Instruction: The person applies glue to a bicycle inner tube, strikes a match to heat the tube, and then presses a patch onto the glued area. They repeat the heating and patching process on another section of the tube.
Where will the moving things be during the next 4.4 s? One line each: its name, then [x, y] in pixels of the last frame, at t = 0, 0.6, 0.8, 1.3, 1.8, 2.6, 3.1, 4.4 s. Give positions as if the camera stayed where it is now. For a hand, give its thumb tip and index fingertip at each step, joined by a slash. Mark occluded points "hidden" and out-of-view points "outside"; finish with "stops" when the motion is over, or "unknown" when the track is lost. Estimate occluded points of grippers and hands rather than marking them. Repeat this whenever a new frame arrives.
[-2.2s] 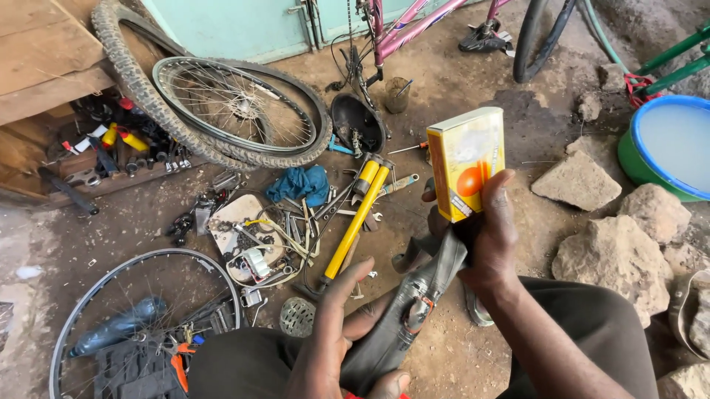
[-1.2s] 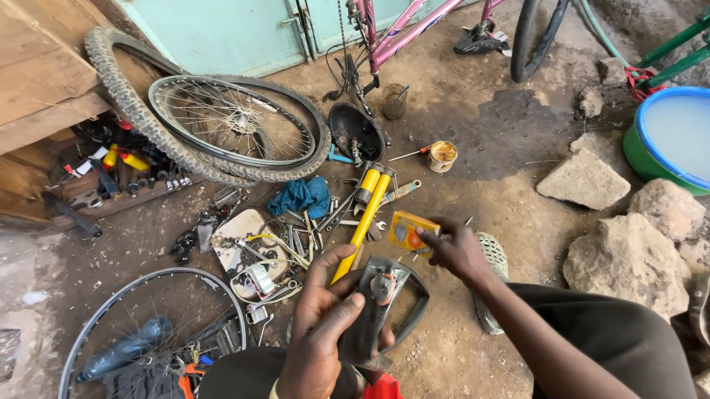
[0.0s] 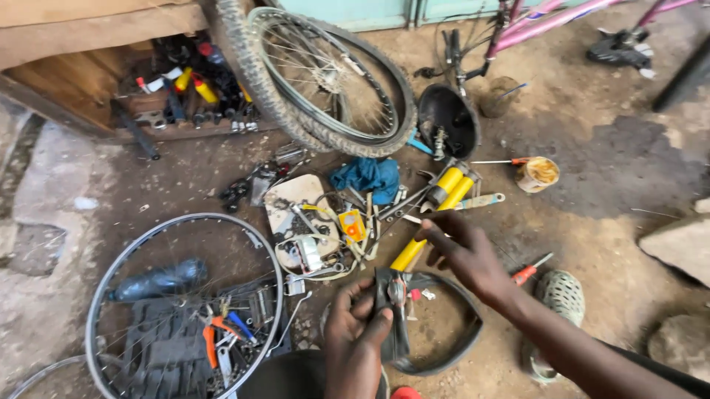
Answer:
black rubber bicycle inner tube: [393, 310] [484, 224] [493, 220] [489, 221] [486, 249] [485, 229] [486, 238] [480, 221]
left hand: [390, 313]/[373, 280] [478, 254]/[470, 221] [495, 244]/[482, 215] [496, 234]/[491, 224] [484, 240]/[478, 225] [489, 254]/[489, 226] [473, 259]/[492, 229] [484, 237]/[482, 203]
right hand: [423, 226]/[419, 230] [491, 243]/[513, 236] [507, 234]/[522, 230] [507, 238]/[514, 233] [510, 241]/[511, 245] [509, 238]/[514, 217] [504, 242]/[527, 228] [491, 248]/[492, 249]

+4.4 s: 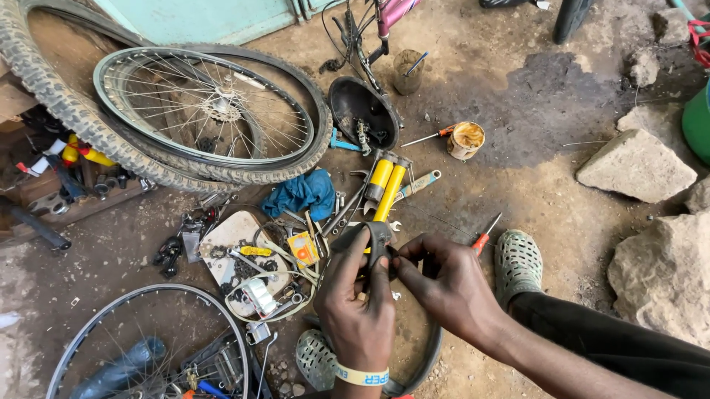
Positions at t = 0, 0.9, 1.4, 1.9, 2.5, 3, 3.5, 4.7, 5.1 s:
black rubber bicycle inner tube: [377, 244] [367, 243] [373, 246] [377, 247] [375, 259] [371, 250] [379, 253] [368, 260] [375, 259]
left hand: [380, 264]/[367, 229] [374, 261]/[350, 231] [379, 261]/[353, 228] [386, 264]/[363, 226] [386, 273]/[370, 233] [383, 263]/[358, 230] [384, 271]/[369, 230] [381, 274]/[357, 238] [392, 272]/[363, 243]
right hand: [399, 265]/[401, 266] [383, 270]/[398, 267] [398, 258]/[398, 265] [397, 256]/[399, 267] [401, 265]/[409, 260] [388, 271]/[396, 265] [403, 272]/[412, 272] stops

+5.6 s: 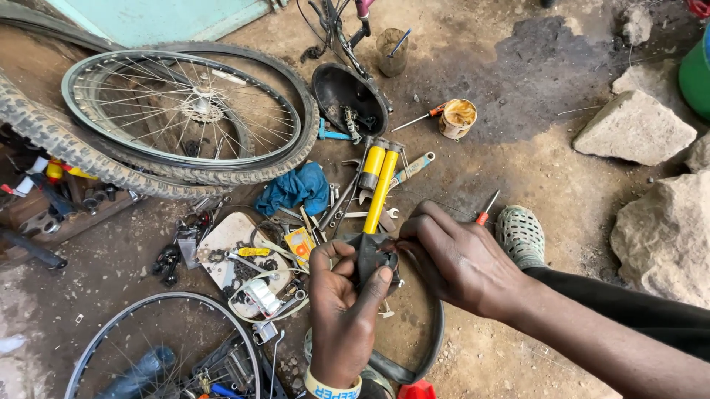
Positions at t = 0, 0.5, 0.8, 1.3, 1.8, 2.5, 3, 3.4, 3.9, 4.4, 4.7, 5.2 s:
black rubber bicycle inner tube: [372, 257] [367, 255] [364, 264] [371, 273] [357, 257] [374, 246] [378, 248] [371, 249] [370, 248] [376, 248] [374, 250] [368, 251]
left hand: [385, 271]/[356, 256] [381, 264]/[350, 249] [382, 273]/[349, 264] [392, 284]/[355, 271] [360, 267]/[344, 262] [388, 267]/[382, 273] [394, 269]/[385, 283] [377, 268]/[354, 284] [384, 267]/[357, 281] [396, 263]/[375, 290] [390, 268]/[358, 293] [374, 263]/[346, 283]
right hand: [403, 247]/[410, 242] [394, 260]/[399, 264] [401, 259]/[410, 255] [401, 254]/[404, 245] [392, 277]/[398, 282] [405, 264]/[404, 254] [413, 256]/[415, 256] [400, 250]/[397, 257] [398, 268]/[401, 267] [408, 261]/[410, 262] [407, 255]/[410, 264] [399, 259]/[399, 267]

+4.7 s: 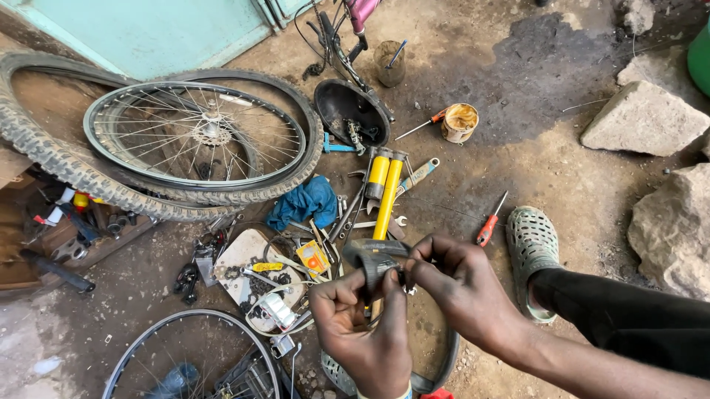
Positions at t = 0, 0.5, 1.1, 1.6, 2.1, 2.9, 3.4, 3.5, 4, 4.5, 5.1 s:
black rubber bicycle inner tube: [376, 260] [371, 262] [361, 266] [381, 267] [370, 267] [367, 267] [366, 268] [366, 269] [347, 269] [352, 268] [335, 288]
left hand: [392, 278]/[361, 304] [377, 274]/[351, 294] [377, 274]/[346, 293] [398, 281]/[369, 304] [390, 276]/[352, 303] [388, 280]/[351, 301] [389, 281]/[351, 308] [386, 279]/[347, 306] [354, 274]/[325, 299] [375, 275]/[332, 288] [302, 276]/[297, 280]
right hand: [409, 264]/[413, 273] [402, 268]/[402, 276] [403, 276]/[403, 272] [407, 280]/[416, 287] [417, 281]/[415, 290] [392, 276]/[401, 274] [399, 275]/[406, 290] [404, 276]/[406, 288] [400, 276]/[396, 289] [392, 284]/[392, 297] [391, 288]/[393, 295]

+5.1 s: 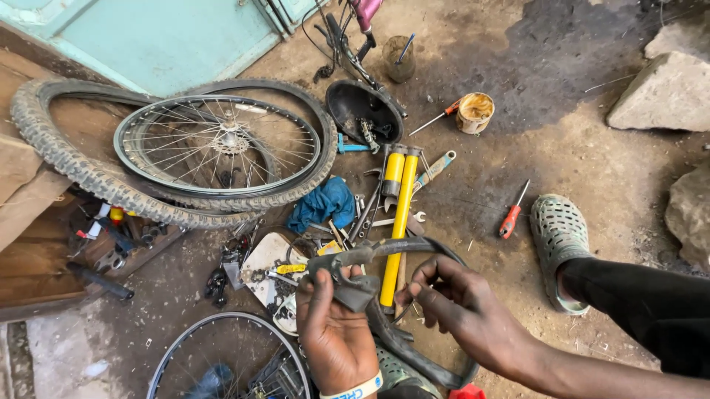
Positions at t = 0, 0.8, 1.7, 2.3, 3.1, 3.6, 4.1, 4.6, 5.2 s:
black rubber bicycle inner tube: [355, 288] [381, 269] [360, 268] [347, 252] [356, 247] [356, 252] [354, 253] [396, 278] [429, 273]
small orange-edged rubber patch: [402, 297] [430, 200] hidden hidden hidden hidden hidden hidden hidden
left hand: [322, 278]/[317, 282] [412, 281]/[364, 274] [386, 274]/[341, 264] [373, 256]/[326, 245] [370, 263]/[341, 246] [365, 264]/[337, 247] [365, 265]/[337, 247] [420, 301]/[383, 259] [452, 331]/[412, 268]
right hand: [411, 286]/[414, 292] [429, 211]/[438, 210] [413, 212]/[406, 189] [429, 211]/[417, 188] [432, 217]/[424, 206] [447, 189]/[444, 178] [521, 138]/[495, 125] [411, 200]/[380, 223] [420, 194]/[426, 191]

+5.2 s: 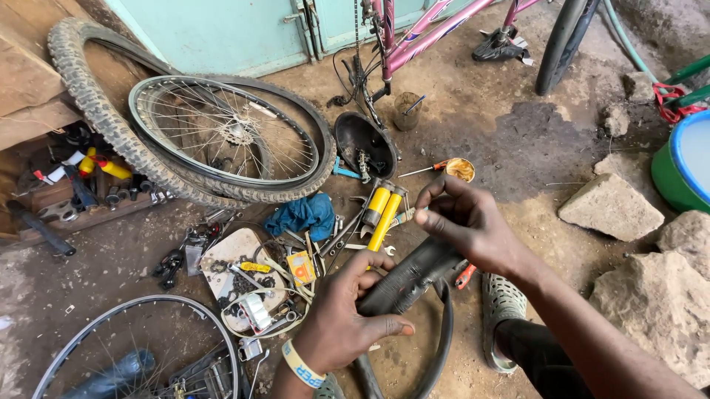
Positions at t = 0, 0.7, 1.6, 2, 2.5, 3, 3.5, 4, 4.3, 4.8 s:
black rubber bicycle inner tube: [408, 279] [402, 292] [376, 273] [380, 259] [410, 227] [408, 226] [406, 228] [402, 233] stops
left hand: [416, 331]/[394, 274] [406, 335]/[413, 291] [400, 299]/[388, 250] [396, 291]/[377, 229] [377, 256]/[373, 257] [387, 260]/[385, 257] [385, 251]/[383, 253] [381, 259]/[379, 258] [380, 260]/[375, 260] [372, 255]/[370, 251]
right hand: [418, 213]/[421, 214] [407, 247]/[404, 229] [409, 228]/[372, 261] [401, 244]/[403, 235] [432, 234]/[437, 216] [418, 243]/[429, 221] [411, 253]/[428, 231] [413, 253]/[425, 232] [412, 251]/[423, 232] [417, 242]/[425, 226]

